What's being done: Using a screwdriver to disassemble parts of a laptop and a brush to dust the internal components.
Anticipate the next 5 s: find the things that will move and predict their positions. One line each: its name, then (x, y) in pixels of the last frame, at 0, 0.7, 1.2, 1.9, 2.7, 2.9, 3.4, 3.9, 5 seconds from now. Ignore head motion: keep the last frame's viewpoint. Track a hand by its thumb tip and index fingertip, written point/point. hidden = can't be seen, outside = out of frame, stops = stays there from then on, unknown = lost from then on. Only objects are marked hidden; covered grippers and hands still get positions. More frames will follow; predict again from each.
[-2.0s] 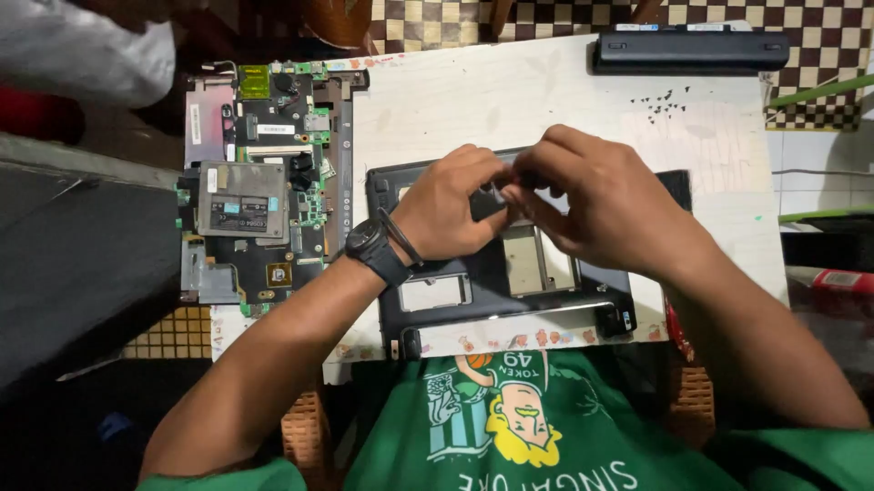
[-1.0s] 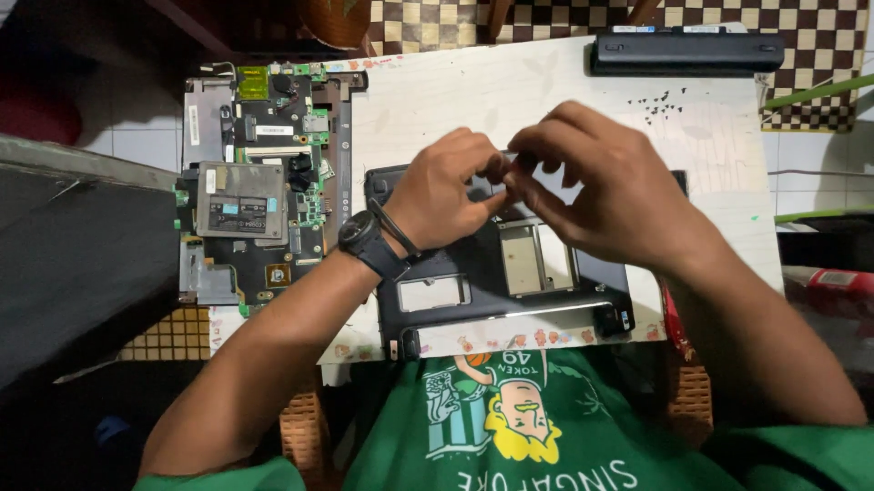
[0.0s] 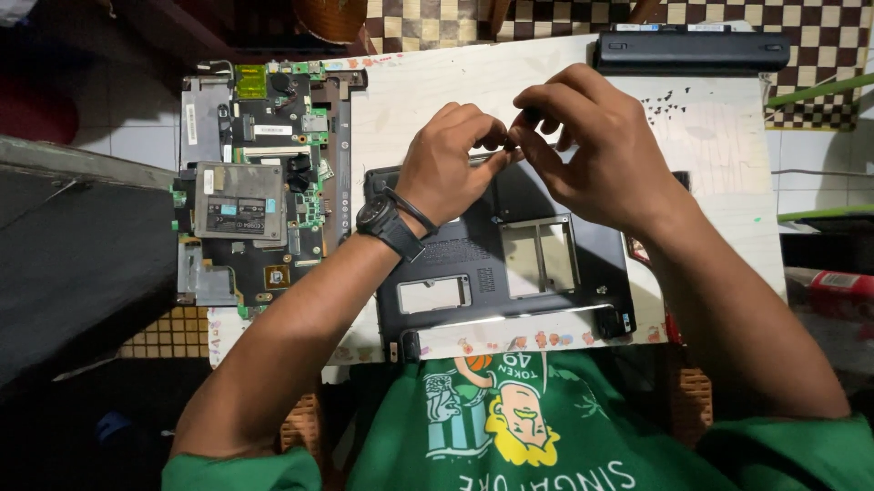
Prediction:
red-handled screwdriver: (518, 135) (521, 135) (511, 140) (516, 139) (528, 174) (527, 175) (526, 183) stops
left hand: (516, 153)/(508, 140) (515, 153)/(505, 142) (506, 155)/(513, 137) (508, 163)/(516, 135) (518, 199)/(518, 190) (521, 198)/(525, 180) (511, 203)/(504, 193) (524, 205)/(507, 197) (517, 206)/(513, 194)
right hand: (516, 131)/(518, 106) (521, 132)/(524, 104) (516, 153)/(500, 114) (514, 152)/(502, 95) (530, 179)/(511, 152) (529, 179)/(507, 155) (540, 196)/(502, 162) (506, 199)/(526, 180) (527, 199)/(523, 168)

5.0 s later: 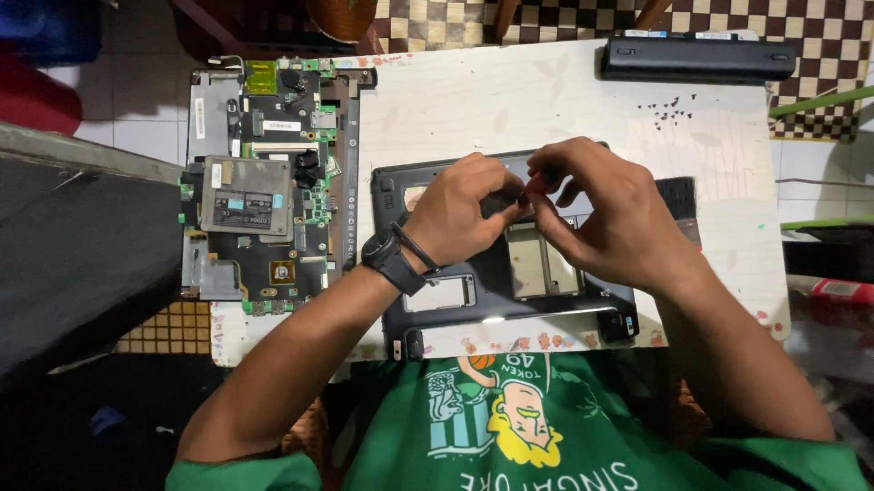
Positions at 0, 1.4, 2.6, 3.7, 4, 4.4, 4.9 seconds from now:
red-handled screwdriver: (533, 190) (529, 185) (690, 173) (653, 191) (643, 195) (624, 190) (564, 154)
left hand: (524, 208)/(520, 196) (519, 208)/(520, 192) (515, 226)/(494, 170) (510, 233)/(488, 181) (509, 237)/(489, 180) (505, 228)/(484, 180) (506, 232)/(492, 166)
right hand: (536, 201)/(533, 170) (528, 205)/(518, 140) (681, 169)/(699, 134) (641, 188)/(656, 153) (632, 193)/(644, 159) (617, 193)/(631, 155) (559, 157)/(569, 122)

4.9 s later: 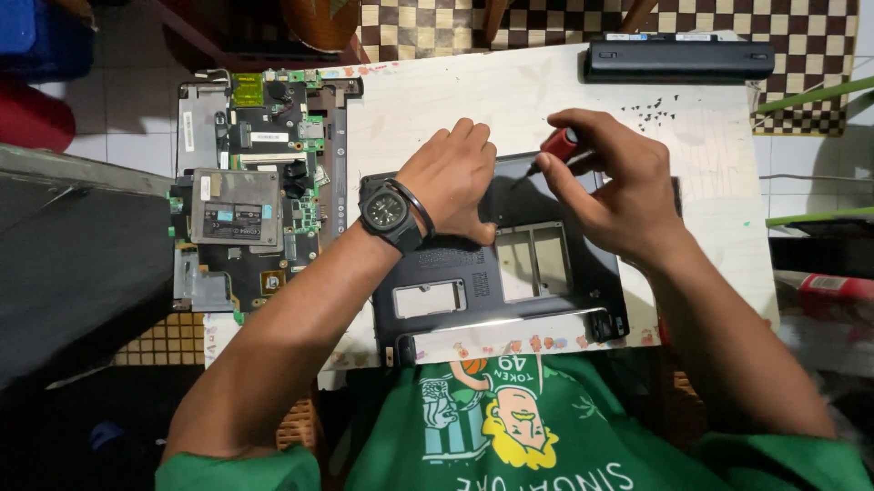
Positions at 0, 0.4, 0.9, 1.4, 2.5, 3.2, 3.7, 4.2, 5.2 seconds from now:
red-handled screwdriver: (545, 157) (526, 142) (520, 141) (512, 142) (509, 142) (507, 140) (629, 162) (648, 207) (602, 203)
left hand: (495, 234)/(479, 169) (489, 230)/(477, 164) (491, 228)/(483, 162) (492, 164)/(492, 167) (517, 162)/(502, 136) (506, 158)/(497, 151) (502, 235)/(476, 171) (502, 227)/(471, 178) (489, 230)/(479, 166)
right hand: (540, 160)/(549, 125) (520, 147)/(529, 106) (516, 147)/(519, 105) (496, 150)/(493, 100) (532, 147)/(494, 98) (499, 133)/(503, 118) (655, 86)/(627, 107) (671, 122)/(656, 172) (589, 137)/(595, 184)

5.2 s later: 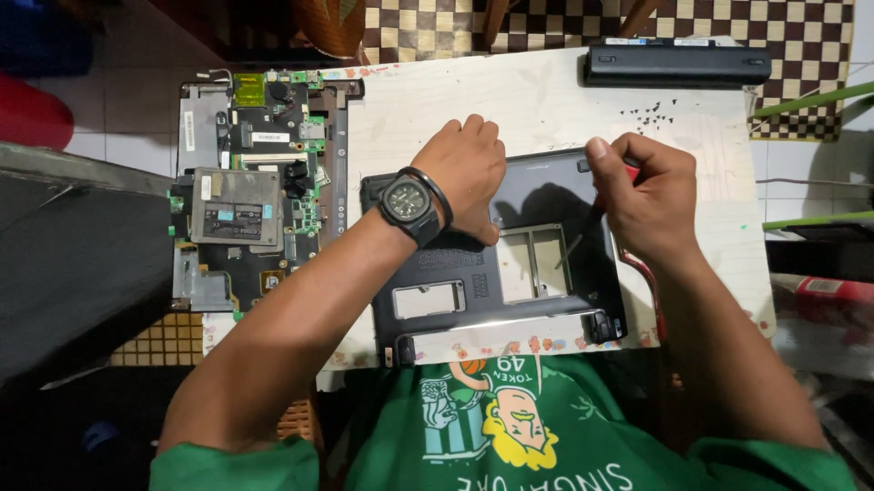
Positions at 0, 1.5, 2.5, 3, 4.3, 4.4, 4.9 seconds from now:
red-handled screwdriver: (601, 206) (542, 207) (532, 155) (507, 139) stops
left hand: (489, 232)/(479, 169) (473, 212)/(482, 169) (485, 203)/(485, 165) (492, 174)/(497, 137) (515, 161)/(510, 144) (503, 165)/(517, 127) (509, 159)/(519, 134)
right hand: (589, 141)/(594, 187) (530, 207)/(537, 192) (520, 153)/(527, 141) (506, 141)/(501, 115) (495, 136)/(504, 119) (515, 139)/(496, 103) (519, 152)/(494, 95)

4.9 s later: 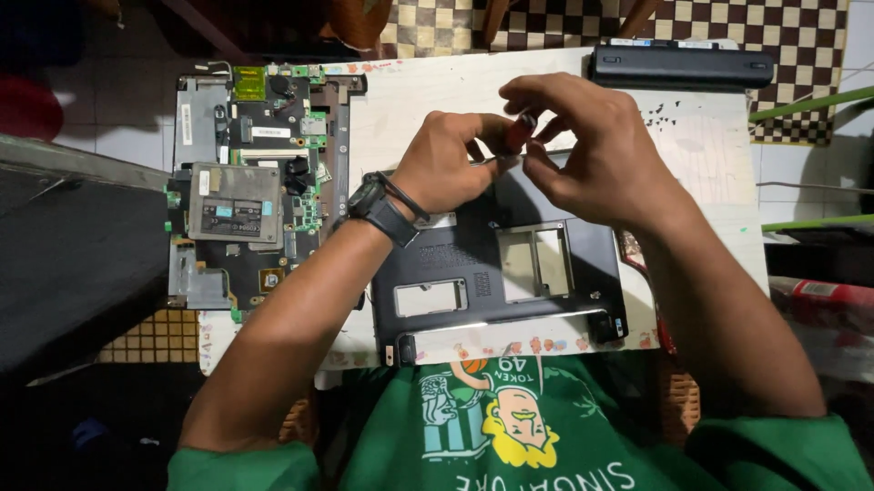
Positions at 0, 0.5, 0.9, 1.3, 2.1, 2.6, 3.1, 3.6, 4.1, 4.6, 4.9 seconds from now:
red-handled screwdriver: (516, 136) (522, 127) (569, 167) (535, 181) (528, 209) (512, 201) (555, 199) (601, 197) stops
black rectangular laptop cover panel: (524, 199) (524, 199) (524, 199) (524, 199) (524, 199) (524, 199) (524, 199) (527, 195) (512, 200) (496, 208) (494, 209)
left hand: (517, 159)/(527, 133) (523, 146)/(516, 137) (484, 175)/(485, 167) (483, 172)/(490, 163) (497, 199)/(505, 179) (524, 219)/(520, 204) (495, 233)/(503, 164) (483, 241)/(484, 174) (475, 243)/(481, 170) (480, 239)/(482, 171) (484, 242)/(476, 179)
right hand: (529, 153)/(506, 95) (505, 143)/(520, 94) (561, 144)/(578, 150) (530, 176)/(542, 162) (533, 209)/(503, 168) (529, 215)/(493, 176) (555, 167)/(540, 127) (520, 241)/(506, 186) (516, 239)/(486, 181) (504, 232)/(486, 173) (503, 237)/(491, 168)

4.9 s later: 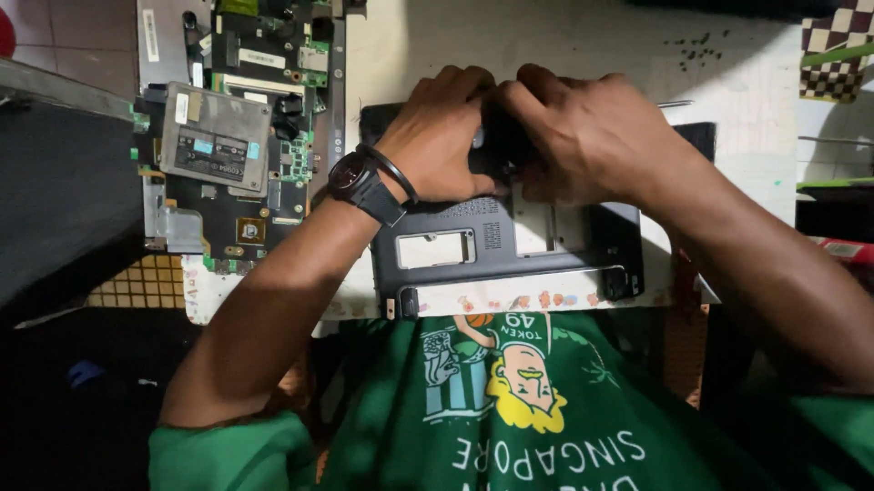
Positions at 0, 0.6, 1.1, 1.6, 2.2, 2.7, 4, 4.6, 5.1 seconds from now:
red-handled screwdriver: (664, 105) hidden hidden (760, 146) (738, 152) (752, 171) stops
black rectangular laptop cover panel: (526, 136) (538, 138) (508, 123) (490, 131) (487, 134) (488, 140) (527, 144) (555, 181) (508, 232)
red-handled paintbrush: (688, 191) (688, 191) (688, 191) (688, 191) (688, 191) (709, 199) (600, 188) (862, 85) (624, 158)
left hand: (496, 186)/(491, 112) (513, 128)/(495, 148) (448, 129)/(458, 142) (429, 147)/(417, 180) (429, 149)/(416, 183) (430, 154)/(410, 191) (479, 186)/(490, 167) (484, 200)/(457, 242) (463, 173)/(481, 156)
right hand: (520, 179)/(513, 96) (529, 195)/(510, 97) (731, 135)/(739, 90) (729, 145)/(761, 125) (743, 139)/(761, 116) (659, 229)/(710, 221) (591, 250)/(577, 186) (692, 163)/(740, 101) (541, 238)/(571, 180)

